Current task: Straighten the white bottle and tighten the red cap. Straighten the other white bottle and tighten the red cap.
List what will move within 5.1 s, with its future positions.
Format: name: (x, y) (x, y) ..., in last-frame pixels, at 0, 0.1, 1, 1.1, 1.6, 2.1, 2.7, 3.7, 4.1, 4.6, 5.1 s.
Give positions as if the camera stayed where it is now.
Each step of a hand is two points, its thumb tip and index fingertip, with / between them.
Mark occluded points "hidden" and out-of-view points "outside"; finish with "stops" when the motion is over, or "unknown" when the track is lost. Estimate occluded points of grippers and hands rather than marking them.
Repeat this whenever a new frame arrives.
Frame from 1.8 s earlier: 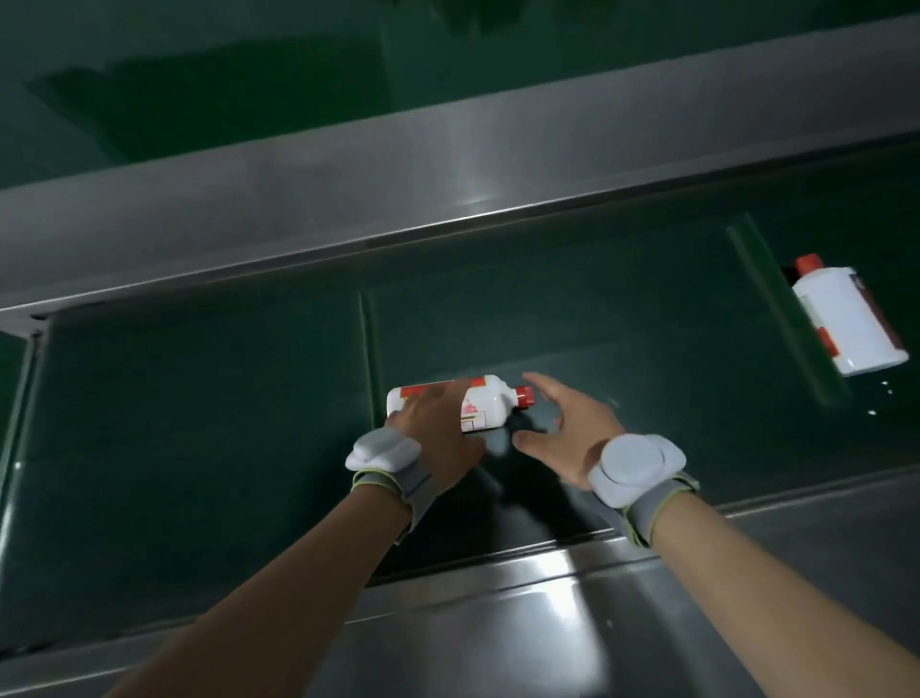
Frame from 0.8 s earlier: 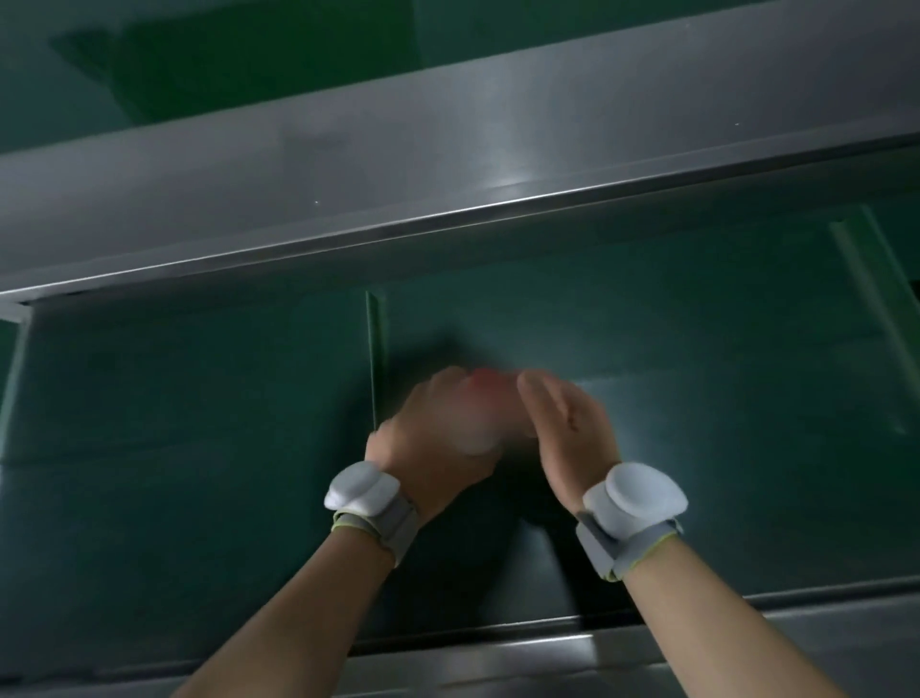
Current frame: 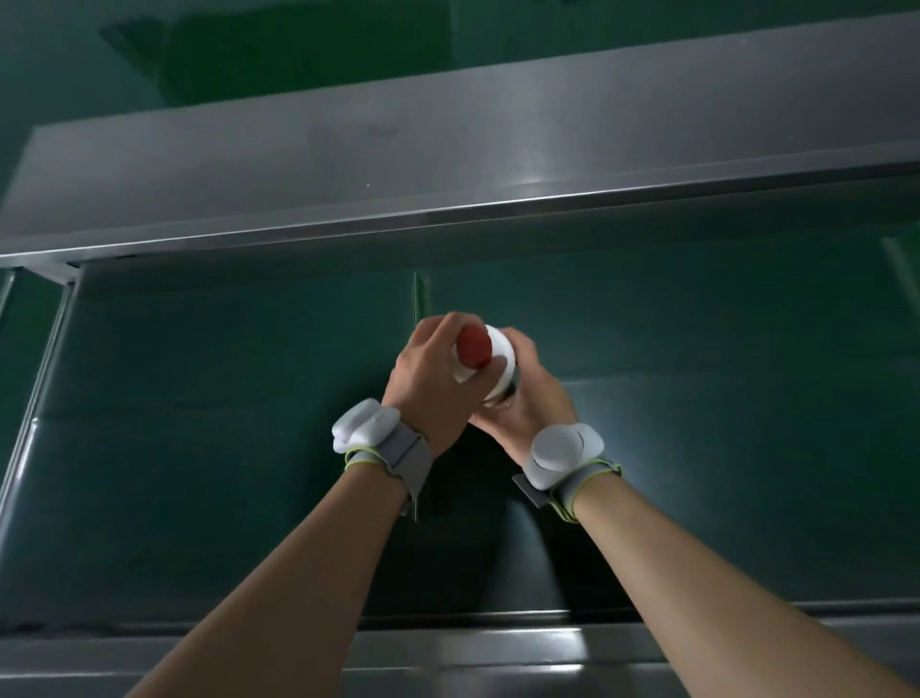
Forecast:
white round bottle with red cap: (486, 366) (482, 361) (460, 375) (460, 375) (460, 375) (460, 375) (460, 375) (460, 375) (460, 375) hidden hidden
left hand: (503, 364)/(490, 334) (499, 360)/(486, 320) (619, 417)/(606, 330) (652, 460)/(639, 346) outside outside outside outside outside outside outside
right hand: (450, 401)/(487, 336) (449, 396)/(483, 332) (592, 424)/(607, 365) (652, 455)/(668, 393) outside outside outside outside outside outside outside

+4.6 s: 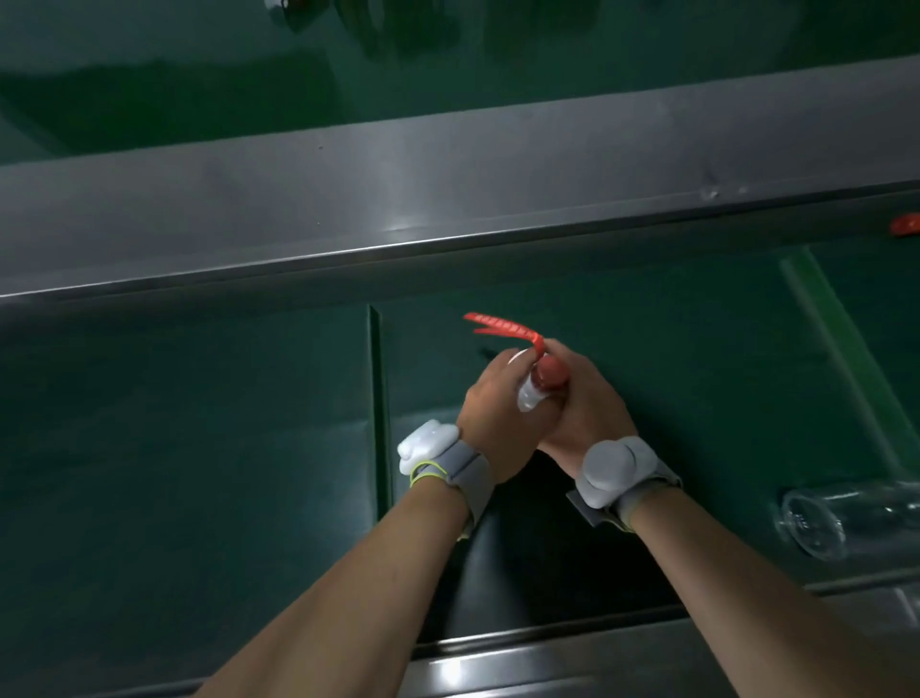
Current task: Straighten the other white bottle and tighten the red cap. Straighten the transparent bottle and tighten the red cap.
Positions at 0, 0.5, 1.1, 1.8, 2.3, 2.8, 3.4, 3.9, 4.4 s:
white round bottle with red cap and ribbon: (533, 389) (593, 373) (593, 375) stops
transparent glass bottle: (860, 520) (860, 520) (860, 520) (860, 520) (860, 520) (860, 520) (861, 526) (873, 496) (882, 467)
left hand: (562, 388)/(557, 357) (619, 378)/(613, 331) (616, 375)/(584, 322) (666, 464)/(643, 437) (792, 497)/(762, 443) (914, 525)/(846, 479) (891, 579)/(839, 486) outside/(913, 461) outside/(918, 440)
right hand: (515, 403)/(525, 369) (579, 383)/(591, 346) (586, 401)/(602, 326) (659, 472)/(699, 397) (770, 494)/(799, 417) (863, 489)/(867, 414) outside outside outside

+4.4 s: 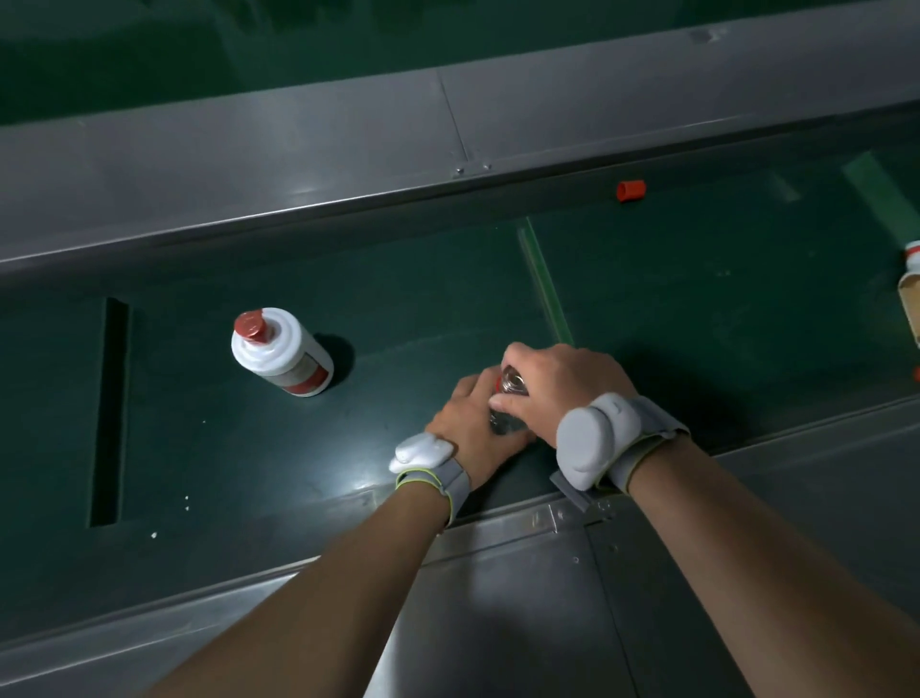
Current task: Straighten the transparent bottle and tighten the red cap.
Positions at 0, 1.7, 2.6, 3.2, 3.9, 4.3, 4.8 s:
transparent glass bottle: (507, 404) (692, 332) (771, 297) (801, 313) stops
left hand: (531, 428)/(512, 379) (695, 335)/(679, 344) (847, 301)/(816, 285) (862, 316)/(836, 283) stops
right hand: (485, 389)/(508, 365) (769, 308)/(797, 293) outside/(910, 343) (893, 380)/(904, 361) outside outside outside

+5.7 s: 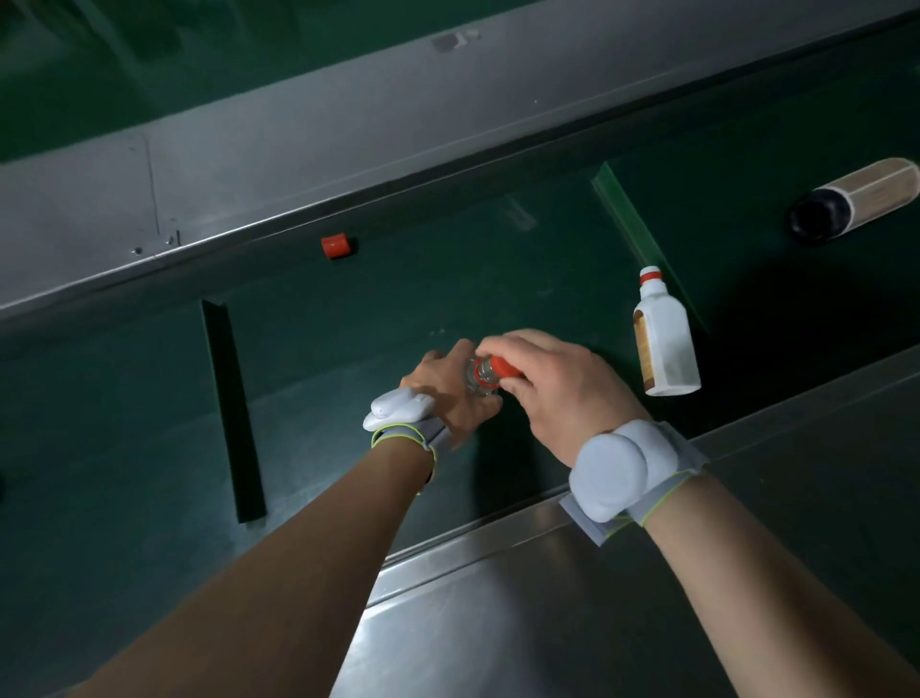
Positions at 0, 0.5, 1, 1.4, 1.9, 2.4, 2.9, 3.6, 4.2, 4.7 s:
transparent glass bottle: (476, 377) (464, 373) (373, 382) (288, 366) (303, 352) (298, 354) (327, 423) (347, 439) stops
tall red cap: (336, 246) (336, 246) (336, 246) (336, 246) (331, 258) (324, 274) (294, 403) (306, 440) (290, 447) (278, 447)
short red cap: (505, 367) (562, 415) (549, 414) (538, 414) (525, 413) (525, 413) hidden hidden hidden hidden
left hand: (502, 395)/(481, 359) (488, 391)/(461, 357) (404, 390)/(375, 358) (315, 367)/(283, 347) (321, 356)/(289, 339) (320, 360)/(288, 342) (348, 442)/(320, 413) (356, 451)/(335, 425) (359, 452)/(337, 432) (350, 447)/(335, 423)
right hand: (500, 377)/(473, 345) (560, 417)/(572, 419) (538, 414)/(547, 389) (354, 329)/(355, 290) (350, 300)/(329, 262) (300, 291)/(299, 240) (285, 438)/(278, 388) (287, 448)/(352, 426) (289, 437)/(347, 432) (294, 444)/(341, 419)

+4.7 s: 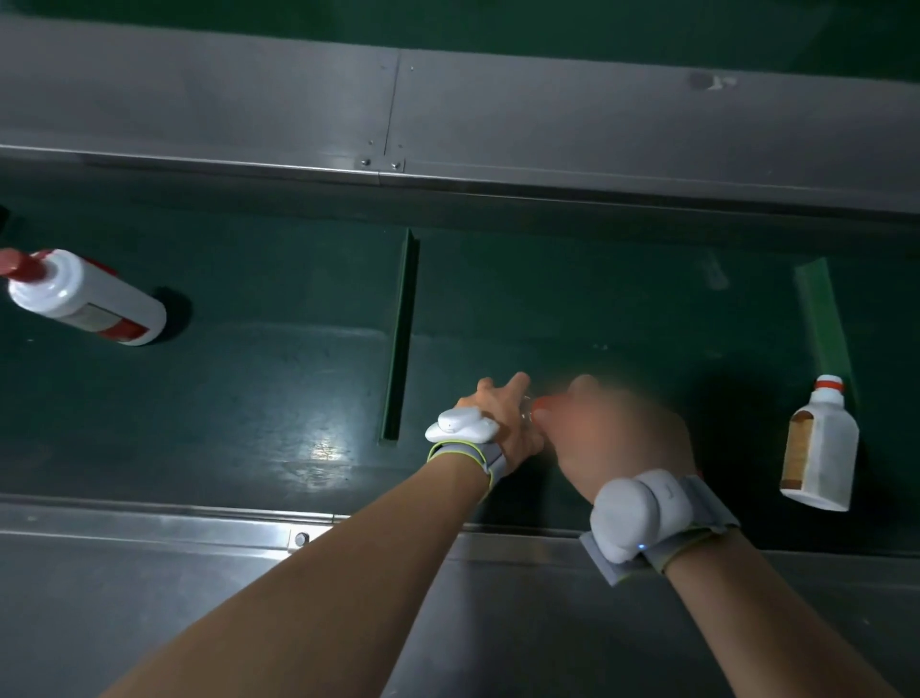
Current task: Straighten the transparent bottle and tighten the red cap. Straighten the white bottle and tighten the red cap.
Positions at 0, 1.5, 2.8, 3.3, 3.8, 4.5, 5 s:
transparent glass bottle: (526, 413) (587, 316) (572, 325) stops
tall red cap: (545, 407) (626, 284) stops
small white square bottle with gold label: (821, 450) (821, 450) (821, 450) (812, 448) (809, 436) (839, 460) (838, 457)
left hand: (538, 424)/(524, 396) (643, 327)/(567, 303) (634, 523)/(613, 480) (858, 473)/(822, 426) (873, 444)/(841, 409) (880, 473)/(863, 448) (877, 469)/(860, 442)
right hand: (534, 407)/(575, 402) (670, 522)/(672, 463) (698, 520)/(691, 488) (903, 502)/(900, 475) outside outside outside

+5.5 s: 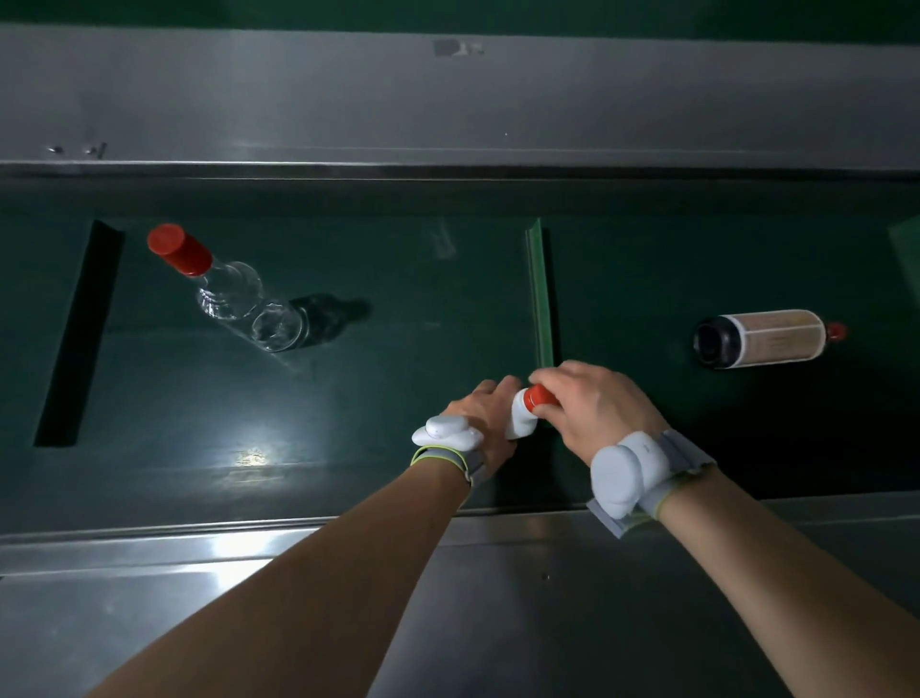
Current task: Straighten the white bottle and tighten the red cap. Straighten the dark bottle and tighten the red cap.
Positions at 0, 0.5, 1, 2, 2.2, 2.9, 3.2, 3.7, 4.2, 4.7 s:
short red cap: (542, 396) (536, 410) (537, 406) (508, 441) (496, 430) (760, 309) (736, 298) (727, 291) stops
small white square bottle with gold label: (517, 417) (512, 426) (509, 424) (478, 437) (480, 450) (707, 336) (694, 328) (684, 323) stops
left hand: (519, 425)/(516, 401) (511, 436)/(514, 404) (508, 440)/(511, 404) (498, 458)/(478, 433) (497, 459)/(470, 440) (738, 335)/(708, 326) (711, 334)/(692, 309) (714, 319)/(665, 329) (737, 460)/(721, 437) (794, 435)/(777, 405)
right hand: (534, 398)/(535, 381) (515, 410)/(538, 396) (508, 400)/(547, 407) (475, 426)/(511, 454) (504, 448)/(526, 475) (717, 478)/(712, 466) (733, 461)/(727, 451) (730, 475)/(723, 468) (753, 470)/(749, 464) (814, 479)/(800, 463)

